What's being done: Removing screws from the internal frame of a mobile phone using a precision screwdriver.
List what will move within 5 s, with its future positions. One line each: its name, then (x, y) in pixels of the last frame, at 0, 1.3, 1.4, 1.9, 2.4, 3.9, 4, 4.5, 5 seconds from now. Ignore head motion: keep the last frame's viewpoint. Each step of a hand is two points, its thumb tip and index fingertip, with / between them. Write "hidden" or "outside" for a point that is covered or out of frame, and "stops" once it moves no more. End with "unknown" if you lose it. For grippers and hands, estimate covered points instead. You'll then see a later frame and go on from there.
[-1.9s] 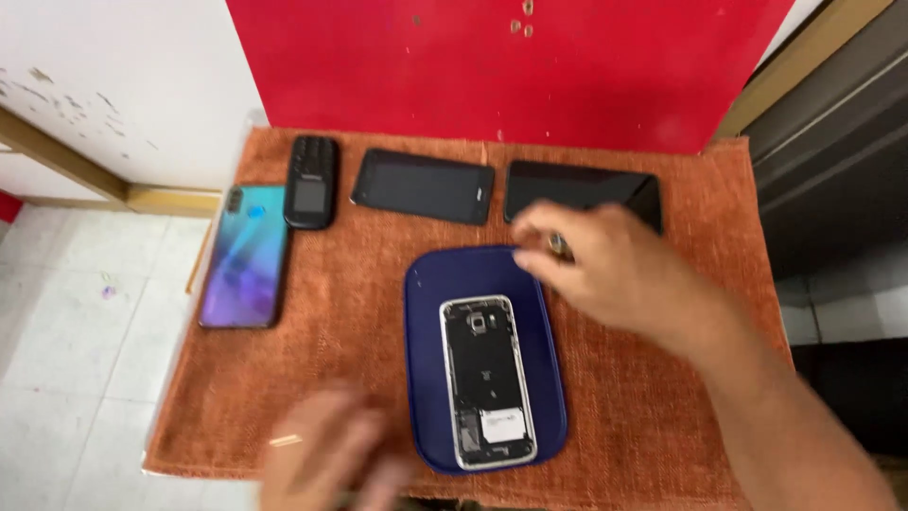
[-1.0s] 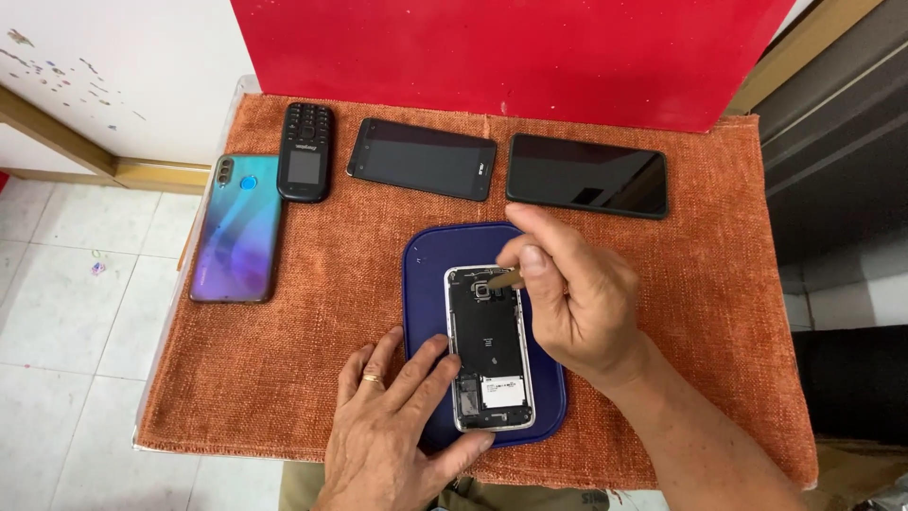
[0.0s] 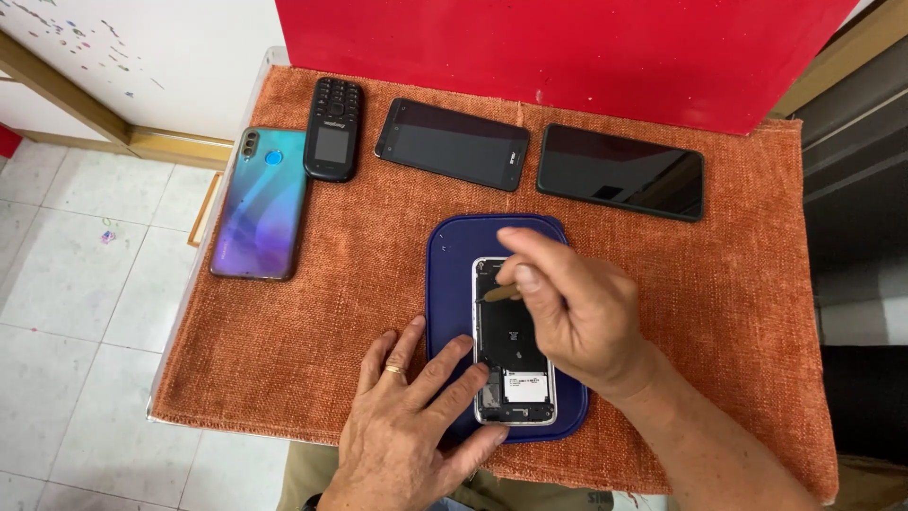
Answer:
opened white-edged phone with exposed black internal frame: (514, 342) (513, 342) (513, 342) (513, 343) (514, 343) (511, 364) stops
right hand: (522, 271)/(509, 235) (509, 277)/(502, 244) (509, 277)/(502, 244) (504, 274)/(500, 241) (499, 274)/(495, 242) (461, 264)/(435, 236) (469, 273)/(424, 246) (456, 271)/(433, 253) (460, 269)/(441, 247)

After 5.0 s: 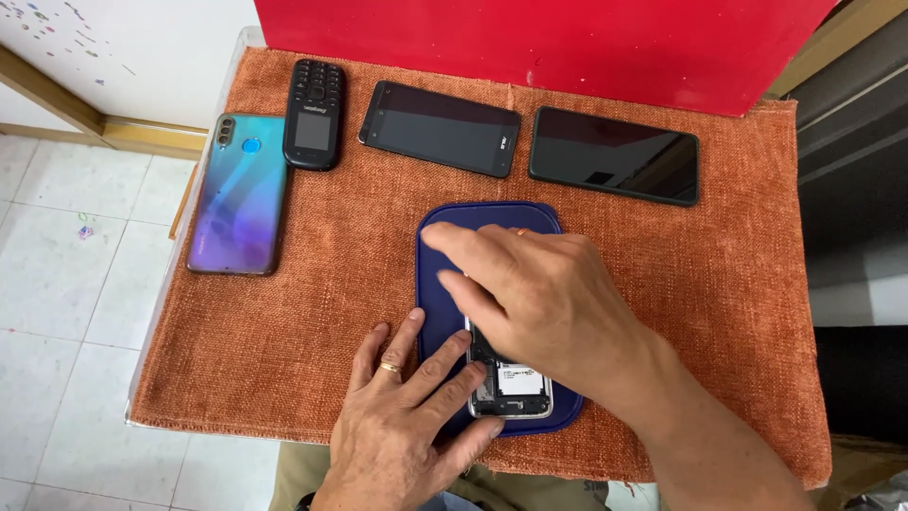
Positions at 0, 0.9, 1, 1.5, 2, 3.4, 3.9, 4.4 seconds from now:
right hand: (452, 260)/(432, 237) (460, 272)/(419, 247) (456, 262)/(431, 238) (466, 267)/(424, 243) (460, 264)/(429, 235) (462, 276)/(424, 245) (459, 267)/(430, 244) (449, 270)/(422, 249)

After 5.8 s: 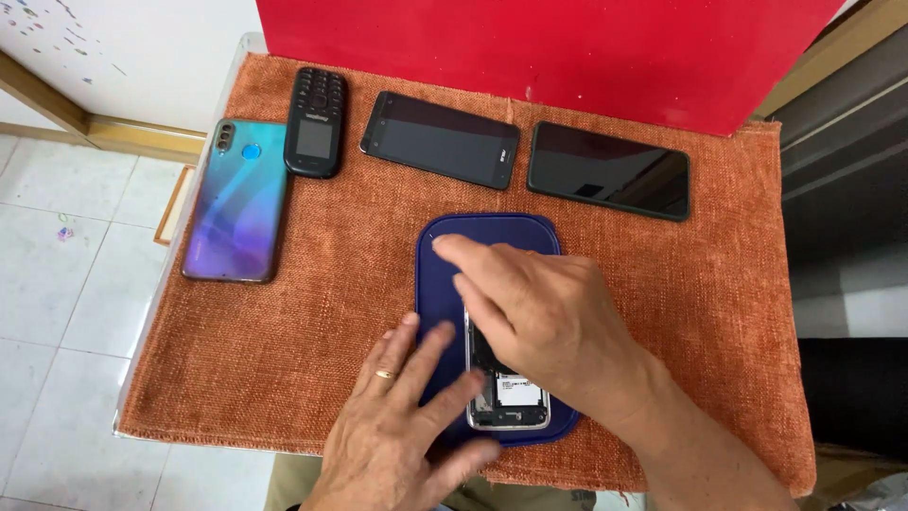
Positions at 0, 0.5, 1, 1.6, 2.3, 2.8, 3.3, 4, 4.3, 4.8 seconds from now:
left hand: (494, 440)/(475, 373) (442, 351)/(444, 302) (494, 355)/(502, 306) (470, 384)/(464, 348) (501, 445)/(501, 388) (498, 432)/(496, 387) (500, 426)/(499, 384) (510, 451)/(504, 386) (506, 435)/(502, 385) (506, 431)/(501, 386)
right hand: (463, 267)/(438, 247) (489, 276)/(447, 249) (552, 266)/(522, 223) (550, 266)/(521, 238) (547, 264)/(534, 239) (548, 263)/(534, 236) (564, 267)/(531, 248) (567, 262)/(545, 234) (568, 261)/(572, 262) (569, 272)/(535, 252)

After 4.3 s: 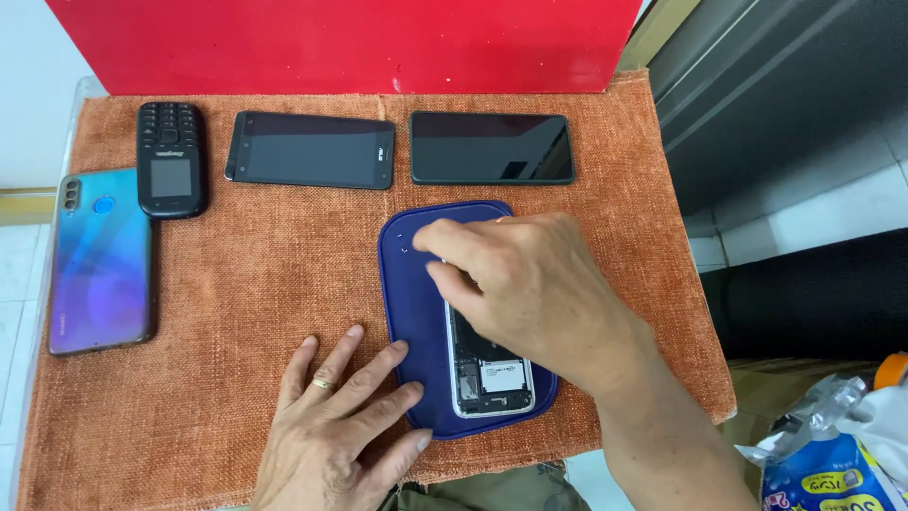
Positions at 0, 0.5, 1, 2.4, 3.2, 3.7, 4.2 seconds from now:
left hand: (429, 437)/(418, 389) (429, 434)/(417, 390) (429, 433)/(417, 389) (481, 448)/(472, 411) stops
right hand: (438, 255)/(439, 256) (438, 267)/(396, 255) (432, 256)/(411, 221) (424, 259)/(389, 250) (428, 253)/(393, 244) (437, 261)/(388, 245) (424, 253)/(398, 241)

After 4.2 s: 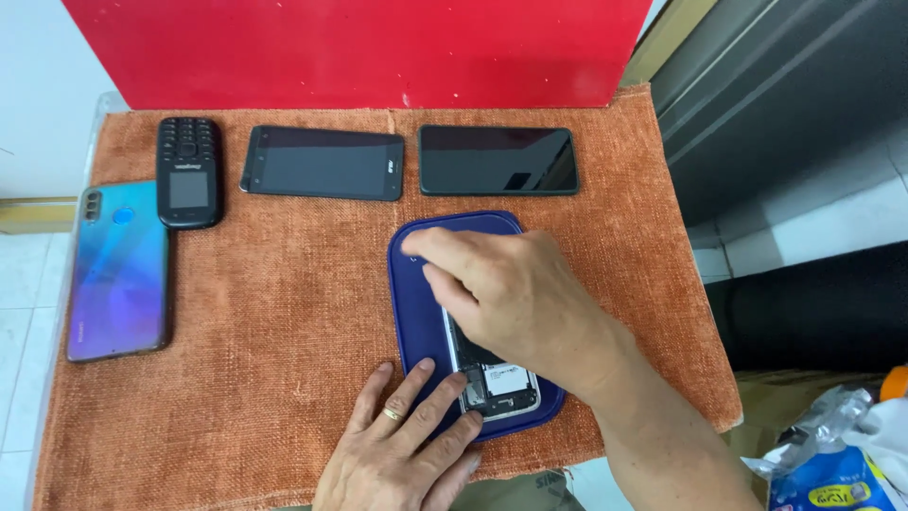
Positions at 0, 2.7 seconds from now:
left hand: (481, 456)/(476, 420) (488, 495)/(481, 446)
right hand: (432, 264)/(406, 252) (438, 272)/(385, 254)

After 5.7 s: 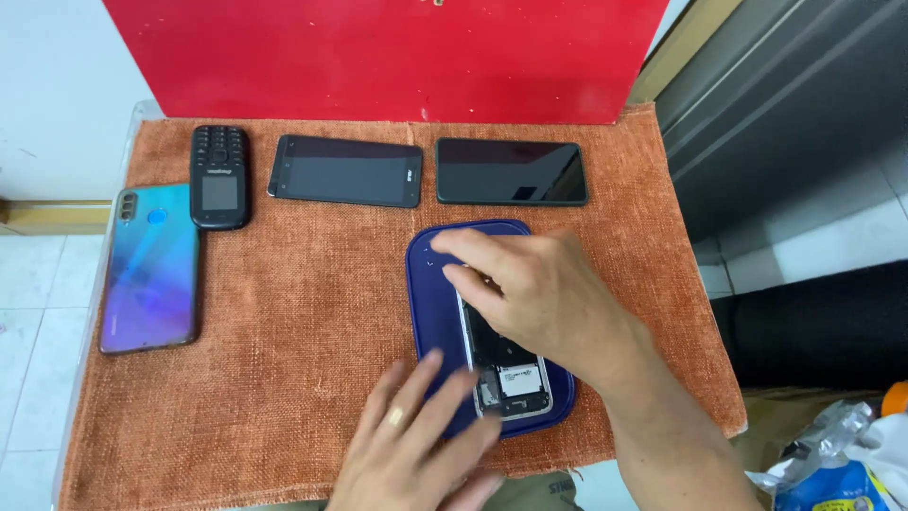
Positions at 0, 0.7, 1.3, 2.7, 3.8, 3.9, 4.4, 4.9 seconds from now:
opened white-edged phone with exposed black internal frame: (505, 349) (503, 346) (507, 351) (496, 352) (483, 337) (482, 336) (494, 338) (489, 346)
left hand: (500, 480)/(489, 432) (499, 451)/(491, 403) (508, 451)/(494, 400) (488, 438)/(482, 402) (492, 419)/(479, 385) (486, 409)/(472, 381) (494, 427)/(483, 383) (489, 425)/(480, 382)
right hand: (454, 268)/(434, 243) (449, 268)/(439, 246) (456, 267)/(428, 250) (452, 275)/(419, 255) (451, 262)/(437, 239) (450, 256)/(441, 234) (457, 254)/(436, 241) (460, 256)/(415, 234)

